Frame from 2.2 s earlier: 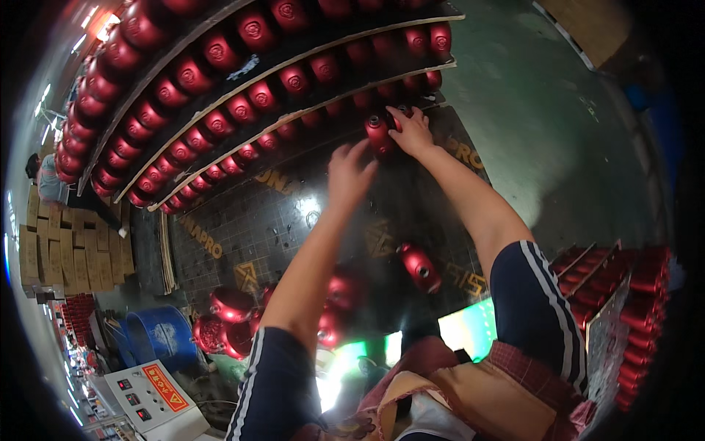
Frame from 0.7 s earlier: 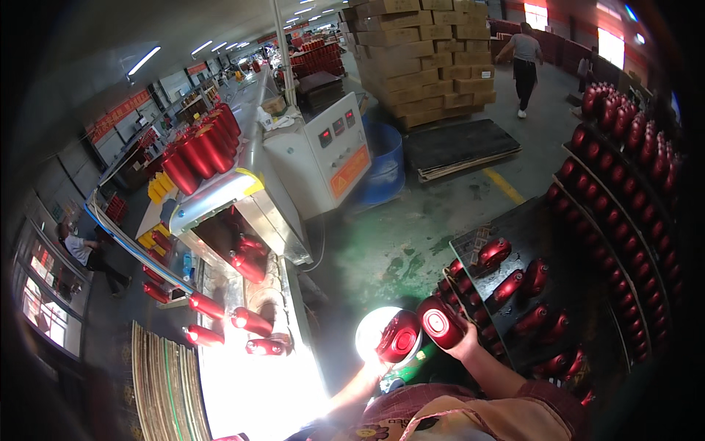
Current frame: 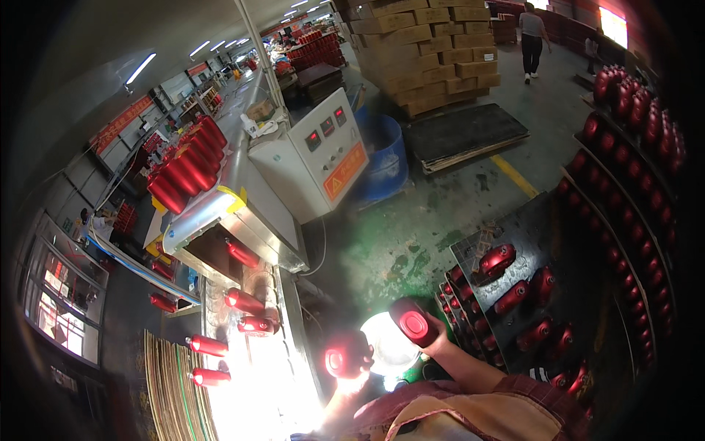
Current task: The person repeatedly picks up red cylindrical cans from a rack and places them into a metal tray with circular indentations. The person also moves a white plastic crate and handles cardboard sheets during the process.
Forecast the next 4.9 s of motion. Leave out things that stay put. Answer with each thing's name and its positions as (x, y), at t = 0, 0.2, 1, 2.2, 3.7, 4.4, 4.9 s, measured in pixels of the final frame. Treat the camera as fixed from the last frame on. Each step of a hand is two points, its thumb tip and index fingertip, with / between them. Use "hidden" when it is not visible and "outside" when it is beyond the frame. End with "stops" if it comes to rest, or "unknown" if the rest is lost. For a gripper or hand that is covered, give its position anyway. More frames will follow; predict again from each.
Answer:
round red flask: (346, 355) (349, 363) (297, 398) hidden hidden hidden hidden
round red flask: (412, 321) (413, 320) (288, 315) hidden hidden hidden hidden
round red flask: hidden hidden hidden hidden (559, 270) (529, 241) (484, 230)
round red flask: hidden hidden hidden hidden (584, 327) (562, 282) (590, 281)
left hand: (342, 349)/(355, 343) (342, 350)/(356, 342) (282, 396)/(279, 380) (250, 284)/(244, 280) (503, 208)/(511, 206) (530, 238)/(538, 231) (475, 239)/(480, 224)
right hand: (426, 314)/(411, 308) (426, 310)/(411, 305) (293, 307)/(285, 293) (385, 239)/(382, 233) (591, 305)/(596, 297) (564, 291)/(567, 278) (598, 290)/(598, 279)

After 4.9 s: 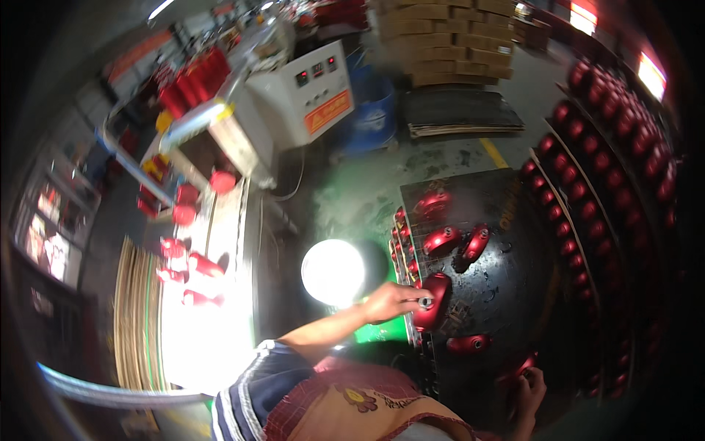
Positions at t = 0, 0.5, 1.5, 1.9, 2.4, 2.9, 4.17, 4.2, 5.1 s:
round red flask: (431, 301) (243, 319) hidden hidden hidden hidden hidden hidden hidden
round red flask: (518, 372) (320, 291) hidden hidden hidden hidden hidden hidden hidden
round red flask: (443, 241) (443, 241) (443, 241) (443, 241) (443, 241) (443, 241) (443, 241) (443, 241) (430, 163)
round red flask: (475, 244) (475, 244) (475, 244) (475, 244) (475, 244) (475, 244) (475, 244) (475, 244) (459, 126)
left hand: (418, 310)/(428, 296) (231, 332)/(236, 320) (206, 287)/(203, 280) (213, 273)/(210, 268) (190, 233)/(188, 233) (216, 208)/(212, 205) (411, 83)/(413, 82) (416, 80)/(417, 79) (429, 104)/(440, 106)
right hand: (523, 380)/(528, 372) (361, 298)/(357, 281) (218, 260)/(216, 261) (224, 243)/(221, 242) (215, 185)/(212, 180) (221, 199)/(221, 183) (450, 134)/(454, 129) (450, 135)/(454, 130) (456, 108)/(460, 106)

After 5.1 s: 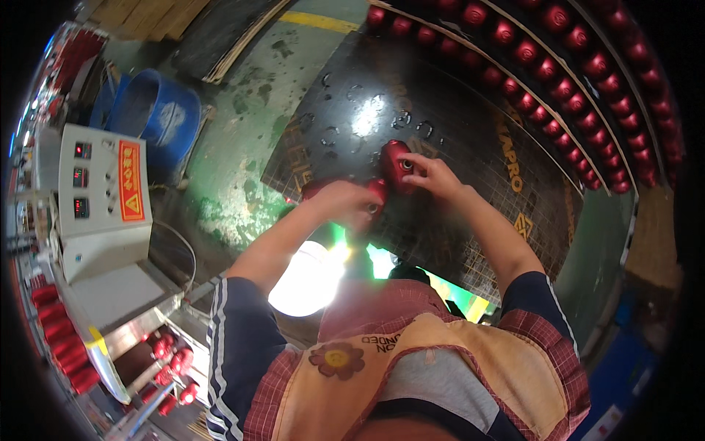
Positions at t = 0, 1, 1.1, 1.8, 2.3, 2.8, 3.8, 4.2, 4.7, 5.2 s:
round red flask: (358, 198) outside outside outside (294, 435) (235, 411) hidden hidden hidden hidden
round red flask: (398, 166) (263, 370) (245, 404) outside outside outside hidden hidden hidden hidden
black printed plywood board: (424, 160) (424, 160) (424, 160) (424, 160) (424, 160) (424, 160) (424, 160) (424, 160) (372, 109) (377, 129)
left hand: (368, 218)/(383, 201) outside outside outside (305, 434)/(299, 435) (239, 415)/(235, 414) (152, 391)/(150, 386) (127, 338)/(126, 329) (105, 226)/(107, 213) (170, 85)/(168, 86)
right hand: (407, 180)/(402, 159) (276, 360)/(267, 361) (251, 397)/(244, 403) outside (267, 436)/(266, 438) (212, 408)/(211, 412) (154, 308)/(139, 292) (365, 233)/(374, 212) (428, 243)/(437, 244) (396, 259)/(391, 262)

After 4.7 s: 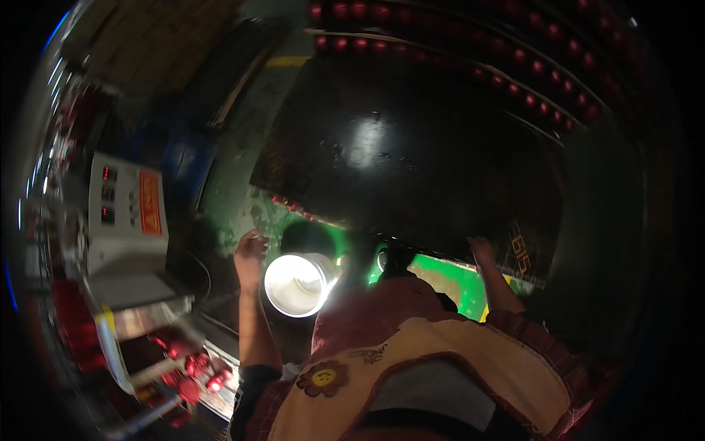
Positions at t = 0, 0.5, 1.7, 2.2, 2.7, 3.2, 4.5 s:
black printed plywood board: (408, 165) (420, 162) (331, 31) (219, 44) (263, 74) (203, 35) (229, 68)
left hand: (258, 240)/(256, 231) (267, 145)/(260, 145) (223, 65)/(226, 81) (196, 81)/(204, 87) (197, 138)/(206, 148) (196, 129)/(204, 133) (208, 128)/(203, 139)
right hand: (467, 239)/(472, 240) (451, 253)/(446, 258) (522, 266)/(520, 254) outside unknown

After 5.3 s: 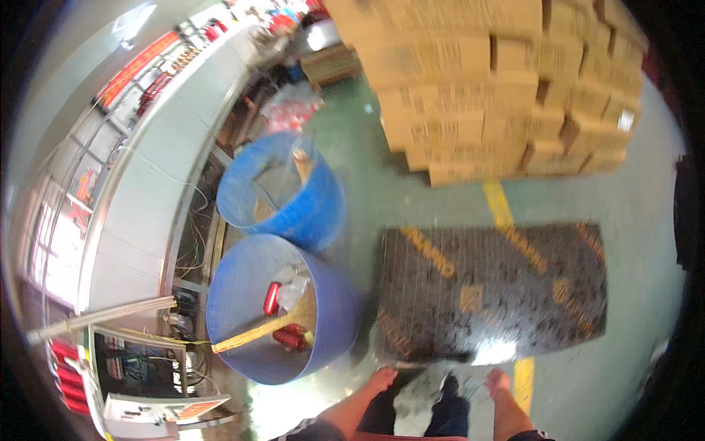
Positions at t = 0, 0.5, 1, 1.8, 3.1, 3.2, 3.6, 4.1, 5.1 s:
left hand: (398, 378)/(395, 376) outside outside outside unknown
right hand: (496, 367)/(491, 368) (412, 343)/(408, 337) (300, 422)/(304, 419) outside outside outside unknown

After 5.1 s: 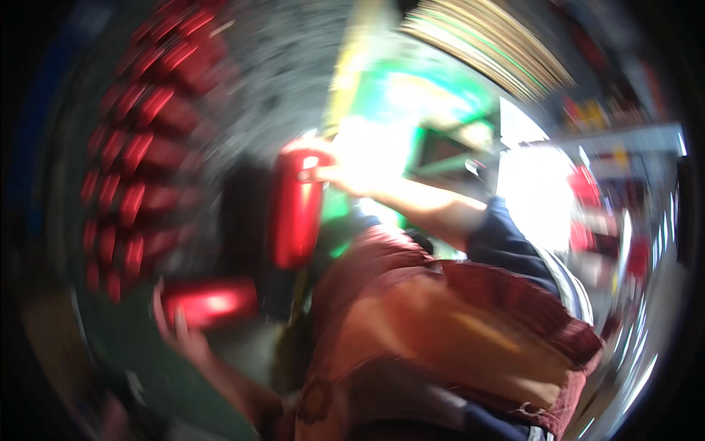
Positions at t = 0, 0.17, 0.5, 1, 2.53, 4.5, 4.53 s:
red cylindrical bottle: (209, 302) (278, 268) (343, 177) (346, 171) hidden hidden hidden
red cylindrical bottle: (297, 205) (347, 186) (388, 170) (414, 171) hidden hidden hidden
red cylindrical bottle: hidden hidden hidden hidden (123, 190) (266, 220) (264, 220)
red cylindrical bottle: hidden hidden hidden hidden (154, 84) (325, 133) (317, 131)
left hand: (177, 306)/(162, 282) (234, 243)/(243, 218) (352, 147)/(377, 152) (348, 148)/(372, 152) (142, 181)/(116, 168) (293, 216)/(278, 200) (294, 211)/(278, 196)
right hand: (315, 181)/(307, 168) (387, 168)/(383, 166) (402, 147)/(391, 150) (419, 141)/(402, 143) (157, 102)/(133, 95) (331, 148)/(311, 127) (321, 149)/(298, 130)

